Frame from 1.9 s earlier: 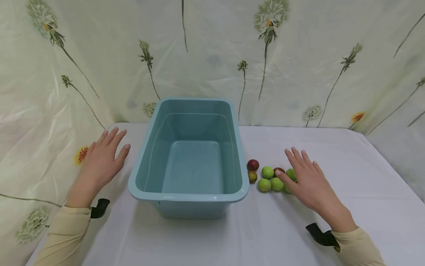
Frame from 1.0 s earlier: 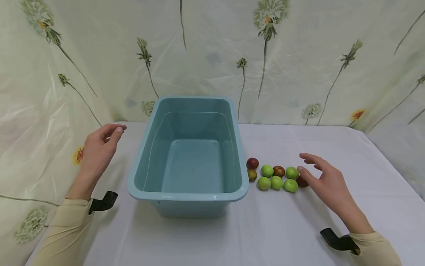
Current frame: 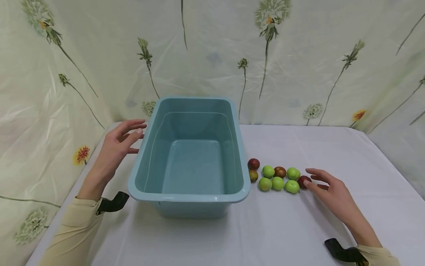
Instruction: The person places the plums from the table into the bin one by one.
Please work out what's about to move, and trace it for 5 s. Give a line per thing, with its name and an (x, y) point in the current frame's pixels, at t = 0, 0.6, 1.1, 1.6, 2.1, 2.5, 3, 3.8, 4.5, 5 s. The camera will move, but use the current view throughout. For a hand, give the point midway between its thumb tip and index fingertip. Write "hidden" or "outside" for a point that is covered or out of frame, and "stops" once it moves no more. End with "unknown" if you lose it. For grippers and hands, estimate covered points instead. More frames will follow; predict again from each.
dark red plum: (304, 182) (305, 182) (305, 182) (305, 181) (303, 173) (292, 168) (274, 163) (264, 151) (260, 130) (250, 119)
right hand: (310, 174) (307, 177) (307, 179) (308, 176) (306, 169) (297, 166) (280, 160) (271, 149) (267, 129) (258, 119)

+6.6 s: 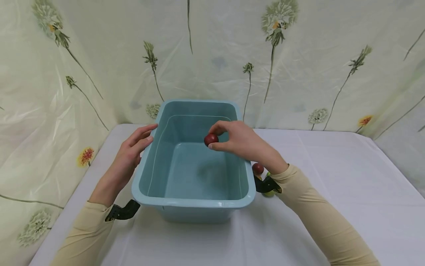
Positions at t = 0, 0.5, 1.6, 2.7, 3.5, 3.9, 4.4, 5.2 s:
dark red plum: (211, 140) (201, 190) stops
right hand: (218, 141) (219, 141) (237, 132) (275, 147) (290, 163) (297, 171) (301, 181) (299, 190)

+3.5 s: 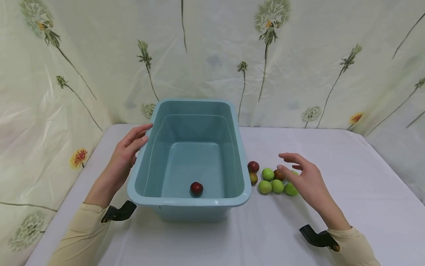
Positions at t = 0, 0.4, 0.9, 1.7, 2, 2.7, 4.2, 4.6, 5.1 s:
green plum: (291, 189) (291, 189) (291, 189) (291, 190) (292, 189) (289, 185) (279, 168) (276, 162) (273, 151)
right hand: (284, 160) (291, 168) (295, 178) (293, 187) (294, 185) (291, 180) (282, 165) (280, 159) (277, 149)

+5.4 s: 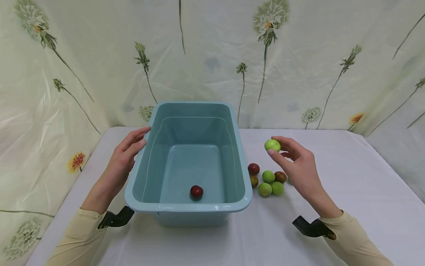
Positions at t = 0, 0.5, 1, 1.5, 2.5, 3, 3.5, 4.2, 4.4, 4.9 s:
green plum: (272, 146) (268, 136) (255, 126) (235, 122) (205, 135) (205, 142) (206, 167) stops
right hand: (276, 145) (272, 135) (261, 126) (241, 123) (211, 136) (211, 140) (212, 137) (218, 130) (222, 129) (238, 127)

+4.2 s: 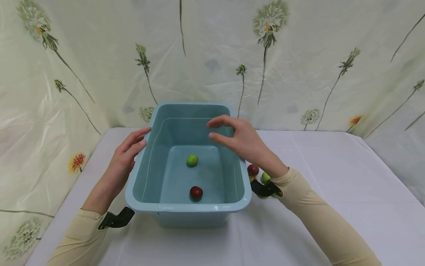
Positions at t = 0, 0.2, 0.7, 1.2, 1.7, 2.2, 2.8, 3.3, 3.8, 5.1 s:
right hand: (218, 131) (222, 130) (238, 128) (253, 131) (271, 139) (285, 149) (299, 160) (302, 168) (299, 172) (298, 174)

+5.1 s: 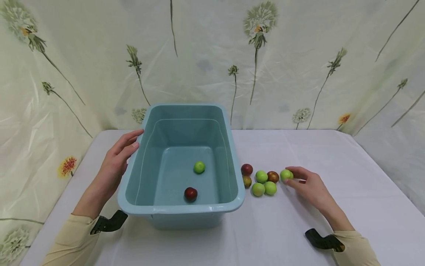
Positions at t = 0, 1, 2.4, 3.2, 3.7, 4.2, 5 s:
green plum: (286, 175) (283, 168) (271, 150) (250, 133) (228, 126) (211, 127) (195, 145)
right hand: (290, 172) (287, 165) (277, 149) (257, 133) (236, 128) (220, 129) (204, 147)

